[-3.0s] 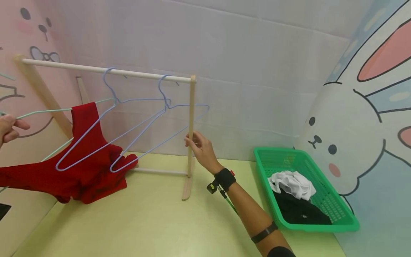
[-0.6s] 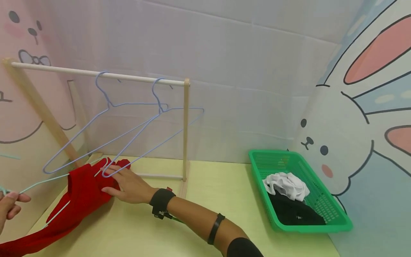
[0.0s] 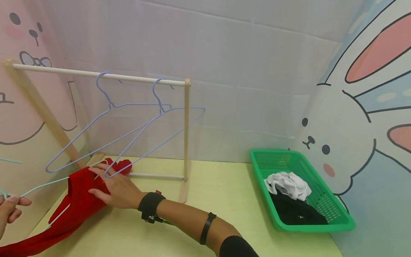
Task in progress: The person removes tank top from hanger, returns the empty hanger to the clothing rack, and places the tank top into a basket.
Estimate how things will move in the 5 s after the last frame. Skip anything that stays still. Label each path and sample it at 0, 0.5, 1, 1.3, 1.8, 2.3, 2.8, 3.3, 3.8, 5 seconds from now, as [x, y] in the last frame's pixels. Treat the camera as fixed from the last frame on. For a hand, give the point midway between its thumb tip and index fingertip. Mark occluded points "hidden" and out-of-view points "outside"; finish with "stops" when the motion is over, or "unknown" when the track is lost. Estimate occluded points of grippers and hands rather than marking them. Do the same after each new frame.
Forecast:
left hand: [21, 197] [23, 197] [25, 198] [27, 200] [29, 200] [25, 197] stops
right hand: [89, 180] [73, 191] [68, 190] [74, 190] [81, 187] [89, 180] [94, 181] [97, 179] [98, 178] [101, 178]

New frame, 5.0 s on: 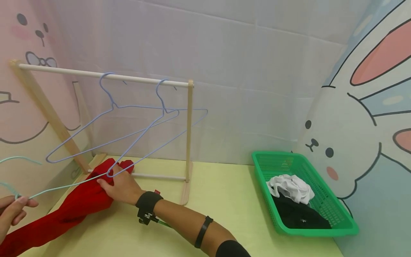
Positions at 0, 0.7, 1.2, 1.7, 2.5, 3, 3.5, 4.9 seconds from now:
mint green wire hanger: [42, 204] [47, 205] [48, 204] [50, 205] [55, 202] [56, 200] [58, 199] [64, 192]
left hand: [27, 198] [30, 200] [31, 199] [34, 199] [44, 197] [47, 196] [48, 195] [61, 190]

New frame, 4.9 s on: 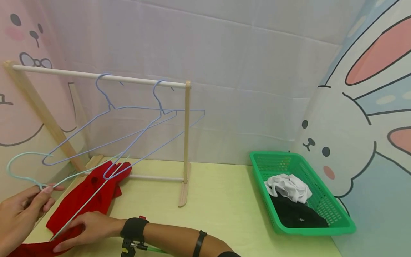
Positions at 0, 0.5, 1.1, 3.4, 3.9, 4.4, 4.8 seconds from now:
red tank top: [78, 208] [79, 208] [80, 209] hidden [83, 212] [86, 210] [88, 207]
mint green wire hanger: [60, 195] [59, 191] [56, 189] [53, 186] [50, 184] [47, 185] [47, 185]
left hand: [56, 193] [52, 191] [53, 187] [48, 180] [46, 174] [39, 173] [38, 175]
right hand: [63, 239] [62, 244] [63, 249] unknown

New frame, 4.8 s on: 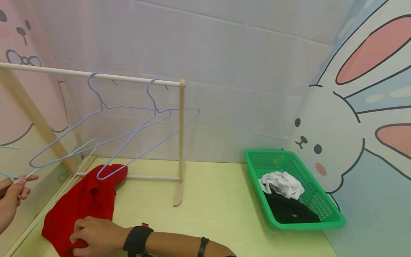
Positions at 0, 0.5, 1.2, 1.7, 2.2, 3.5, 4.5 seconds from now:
red tank top: [81, 208] [79, 210] [80, 212] [81, 212] [81, 213] [91, 218] [92, 219]
mint green wire hanger: [37, 187] [31, 188] [26, 185] [25, 184] [26, 181] [31, 176] [28, 176]
left hand: [28, 177] [19, 177] [15, 178] [13, 176] [16, 173] [20, 165] [18, 168]
right hand: [73, 250] [84, 232] [91, 222] [83, 217] [81, 221] [89, 221] [90, 220]

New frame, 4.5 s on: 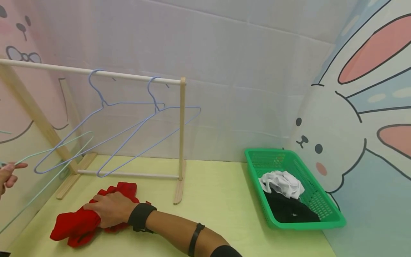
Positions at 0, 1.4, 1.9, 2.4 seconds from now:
red tank top: [92, 216] [99, 213] [103, 213] [108, 211]
right hand: [90, 218] [97, 214] [101, 213] [105, 211]

